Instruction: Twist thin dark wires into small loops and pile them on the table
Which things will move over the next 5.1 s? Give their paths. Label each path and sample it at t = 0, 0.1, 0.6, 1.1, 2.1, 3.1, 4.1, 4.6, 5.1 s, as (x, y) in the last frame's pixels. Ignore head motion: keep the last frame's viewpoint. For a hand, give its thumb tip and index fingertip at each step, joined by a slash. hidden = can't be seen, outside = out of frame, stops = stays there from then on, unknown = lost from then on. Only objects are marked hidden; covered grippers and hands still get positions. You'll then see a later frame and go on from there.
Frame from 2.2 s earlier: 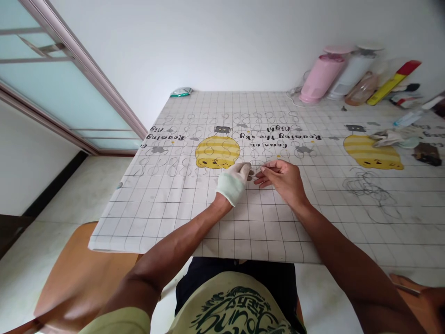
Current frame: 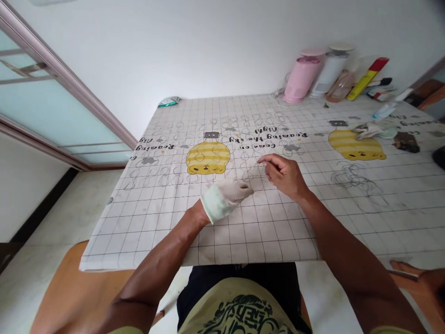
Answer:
thin dark wire: (253, 174) (252, 175) (252, 176) (254, 174) (239, 179) (247, 173) (244, 176) (246, 169) (248, 169)
left hand: (243, 195)/(249, 200) (244, 194)/(247, 200) (248, 189)/(249, 198) (252, 185)/(255, 183) (233, 176)/(236, 186) (225, 168)/(230, 159) (234, 176)/(237, 181) (227, 171)/(230, 159) (218, 167)/(220, 155)
right hand: (265, 163)/(258, 165) (265, 164)/(257, 166) (262, 171)/(251, 171) (264, 165)/(254, 166) (240, 182)/(241, 188) (250, 174)/(250, 181) (248, 177)/(242, 181) (252, 173)/(245, 175) (275, 172)/(274, 174)

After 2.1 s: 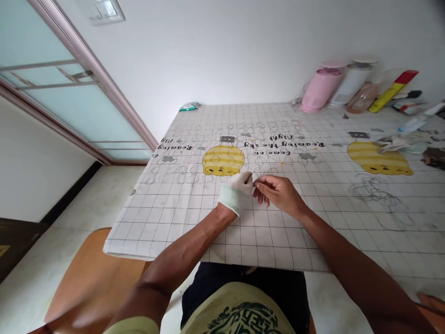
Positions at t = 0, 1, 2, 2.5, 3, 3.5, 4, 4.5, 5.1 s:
thin dark wire: (253, 183) (262, 177) (259, 180) (261, 173) stops
left hand: (248, 179)/(251, 188) (241, 170)/(247, 162) (250, 179)/(251, 184) (243, 174)/(247, 163) (235, 169)/(237, 158) (236, 169)/(238, 162) (237, 169)/(237, 162) (243, 171)/(242, 166) (246, 173)/(243, 168)
right hand: (256, 184)/(256, 191) (267, 178)/(265, 185) (264, 180)/(257, 184) (268, 177)/(260, 179) (290, 179)/(289, 180) (302, 178)/(299, 179) (318, 179)/(317, 182) (416, 212)/(421, 212) (418, 219)/(421, 219)

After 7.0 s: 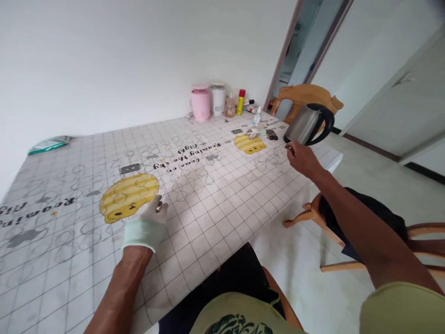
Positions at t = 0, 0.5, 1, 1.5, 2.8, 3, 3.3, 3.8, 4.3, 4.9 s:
thin dark wire: (280, 155) (280, 157) (274, 154) (272, 156) (182, 189) (182, 188) (182, 189) (176, 191) (176, 192) (177, 196)
left hand: (163, 204)/(162, 198) (167, 205)/(165, 199) (169, 206)/(168, 200) (169, 206)/(169, 201) (167, 204)/(174, 195) (169, 205)/(176, 198) (170, 205)/(177, 200) (169, 205)/(176, 198) (182, 203)/(173, 192) (181, 204)/(170, 196)
right hand: (290, 149)/(286, 145) (287, 153)/(284, 150) (279, 148)/(278, 144) (277, 148)/(275, 147) (172, 200)/(172, 202) (173, 201)/(173, 205) (174, 203)/(174, 206) (179, 188)/(179, 188) (174, 181)/(176, 188) (174, 186)/(177, 191)

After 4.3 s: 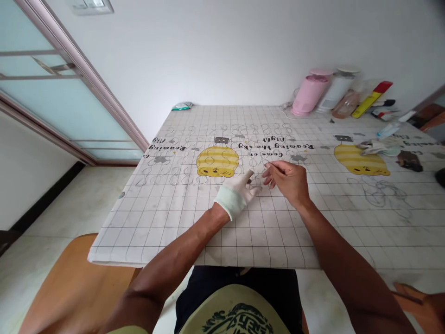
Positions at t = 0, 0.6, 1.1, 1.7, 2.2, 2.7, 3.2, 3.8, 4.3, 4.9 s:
thin dark wire: (259, 175) (255, 179) (256, 176) (256, 176) (257, 176) (258, 178) (259, 178) (258, 181) (257, 183) (263, 185)
left hand: (258, 188)/(252, 174) (255, 188)/(246, 175) (250, 184)/(248, 173) (250, 180)/(253, 170) (250, 182)/(252, 172) (251, 183)/(253, 173) (252, 180)/(254, 174) (251, 180)/(256, 185) (253, 183)/(256, 188) (261, 191)/(263, 194)
right hand: (266, 164)/(264, 172) (261, 169)/(260, 174) (262, 172)/(260, 168) (265, 173)/(260, 165) (264, 175)/(258, 169) (267, 177)/(259, 172) (268, 178)/(259, 171) (270, 179)/(260, 175) (270, 182)/(258, 180) (268, 183)/(260, 183)

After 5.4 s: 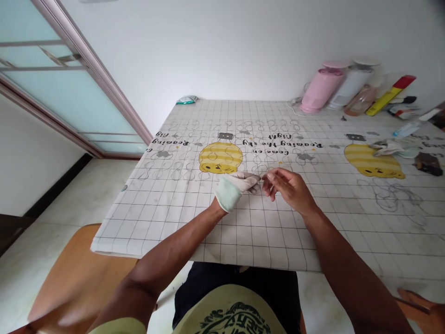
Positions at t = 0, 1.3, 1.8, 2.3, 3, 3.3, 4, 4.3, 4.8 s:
thin dark wire: (261, 179) (258, 185) (129, 211) (131, 204) (133, 194) stops
thin dark wire: hidden hidden hidden hidden hidden hidden hidden (425, 206) (400, 205)
left hand: (258, 177)/(262, 183) (256, 184)/(260, 189) (157, 203)/(160, 206) unknown
right hand: (269, 176)/(265, 181) (268, 174)/(268, 183) (263, 179)/(264, 186) (261, 180)/(261, 187) (265, 198)/(272, 208) (336, 226)/(333, 232) (421, 217)/(414, 217) outside/(437, 208) (408, 202)/(407, 201)

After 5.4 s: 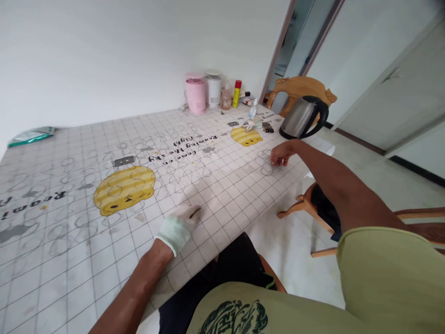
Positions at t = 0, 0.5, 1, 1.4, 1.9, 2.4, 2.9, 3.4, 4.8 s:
thin dark wire: (269, 166) (269, 166) (194, 190) (178, 183) (175, 185) (178, 184) (178, 184) (179, 187) (170, 191)
left hand: (198, 210)/(204, 209) (197, 210)/(201, 209) (188, 202)/(192, 197) (174, 195)/(179, 197) (166, 194)/(173, 194) (168, 201)/(176, 196) (168, 198)/(177, 198) (173, 197)/(179, 199) (172, 199)/(174, 200)
right hand: (271, 169)/(274, 166) (271, 165)/(274, 164) (196, 184)/(197, 187) (176, 172)/(177, 172) (170, 189)/(166, 189) (175, 194)/(163, 194) (173, 195)/(166, 194) (175, 197)/(168, 198) (176, 184)/(162, 190)

